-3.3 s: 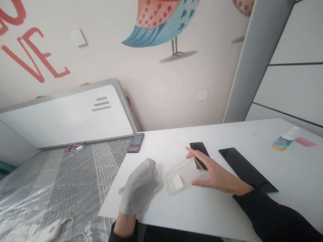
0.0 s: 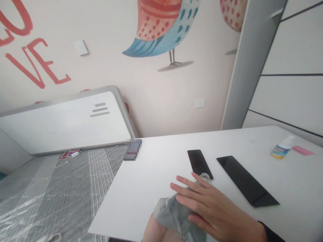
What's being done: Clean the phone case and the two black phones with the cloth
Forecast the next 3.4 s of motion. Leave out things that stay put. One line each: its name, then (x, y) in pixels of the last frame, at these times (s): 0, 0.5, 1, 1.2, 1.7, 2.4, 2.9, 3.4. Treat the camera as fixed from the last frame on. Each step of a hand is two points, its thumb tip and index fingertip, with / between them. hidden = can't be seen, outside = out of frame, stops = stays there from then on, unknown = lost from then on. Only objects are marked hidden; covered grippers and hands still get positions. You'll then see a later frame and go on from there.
grey cleaning cloth: (174, 215) (182, 199) (189, 185) (201, 204) (195, 193) (188, 210) (192, 225) (187, 206)
clear phone case: (194, 198) (197, 198) (200, 198) (205, 186) (202, 197) (196, 199) (205, 197) (203, 186)
right hand: (189, 218)/(170, 200) (198, 179)/(185, 168) (199, 175)/(181, 177) (207, 164)/(183, 167) (209, 186)/(190, 173) (196, 197)/(195, 172) (196, 177)/(197, 172) (210, 171)/(199, 159)

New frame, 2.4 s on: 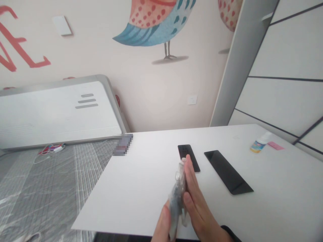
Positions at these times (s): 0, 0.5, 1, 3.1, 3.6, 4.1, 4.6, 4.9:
grey cleaning cloth: (176, 200) (178, 214) (174, 197) hidden (161, 198) (169, 211) (161, 199) (149, 188)
clear phone case: (183, 190) (191, 187) (190, 178) (187, 190) (172, 197) (187, 189) (195, 180) (179, 191)
left hand: (167, 208)/(180, 191) (168, 210)/(180, 204) (182, 233)/(185, 202) unknown
right hand: (183, 189)/(184, 165) (184, 170)/(185, 166) (198, 163)/(188, 152) (180, 178)/(182, 171) (174, 206)/(165, 180) (191, 188)/(184, 170) (192, 181)/(191, 175) (191, 191)/(192, 183)

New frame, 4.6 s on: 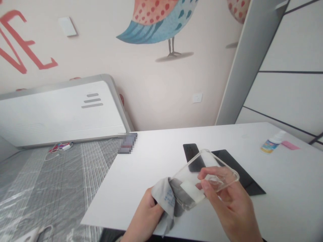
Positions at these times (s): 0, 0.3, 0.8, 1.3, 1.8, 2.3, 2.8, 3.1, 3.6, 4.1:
grey cleaning cloth: (168, 198) (155, 187) (165, 190) (164, 187) (169, 196) (167, 201) (168, 205) (176, 210) (168, 205) (164, 202)
clear phone case: (203, 179) (186, 190) (185, 201) (178, 200) (185, 202) (179, 195) (179, 201) (189, 195) (194, 197) (184, 194)
left hand: (176, 194)/(173, 203) (158, 183)/(155, 192) (162, 191)/(160, 199) (167, 188)/(172, 186) (168, 188)/(171, 175) (170, 198)/(174, 202) (166, 200)/(169, 210) (177, 203)/(179, 213) (167, 200)/(171, 210) (164, 200)/(165, 204)
right hand: (200, 181)/(198, 175) (199, 191)/(199, 183) (187, 192)/(191, 208) (181, 202)/(181, 212) (186, 203)/(191, 218) (187, 201)/(188, 213) (185, 212)/(187, 224) (196, 203)/(194, 214) (196, 191)/(196, 179) (190, 197)/(195, 207)

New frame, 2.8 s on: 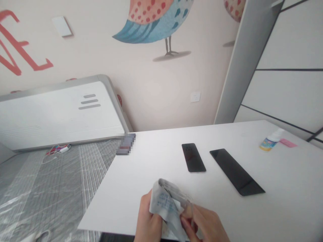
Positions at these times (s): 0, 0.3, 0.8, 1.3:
grey cleaning cloth: (167, 207) (175, 212) (167, 208) (163, 204)
clear phone case: (178, 203) (188, 197) (193, 199) (183, 196)
left hand: (164, 203)/(168, 213) (176, 205)/(178, 215) (166, 203)/(169, 212) (163, 202)/(164, 206)
right hand: (184, 215)/(186, 227) (194, 205)/(193, 216) (194, 192)/(195, 180) (189, 199)/(194, 209)

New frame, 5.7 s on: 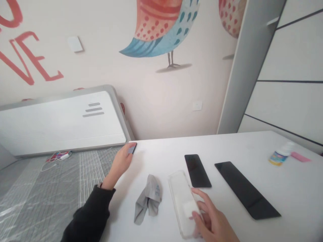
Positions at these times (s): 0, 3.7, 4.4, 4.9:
clear phone case: (184, 203) (192, 240) outside outside
black phone with rounded corners: (197, 171) (197, 171) (191, 239) outside
left hand: (132, 153)/(136, 145) outside outside outside
right hand: (191, 207)/(188, 193) outside outside outside

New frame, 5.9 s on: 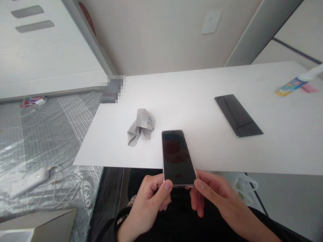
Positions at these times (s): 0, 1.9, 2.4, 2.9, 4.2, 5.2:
grey cleaning cloth: (141, 126) (195, 162) (197, 161) hidden (179, 137) (176, 158)
black phone with rounded corners: (178, 157) (173, 136) (173, 136) (173, 136) (174, 146) (175, 143)
left hand: (172, 178)/(168, 201) (164, 140)/(169, 144) (192, 174)/(193, 172) (178, 164)/(184, 158) (166, 164)/(149, 137) (165, 164)/(153, 139)

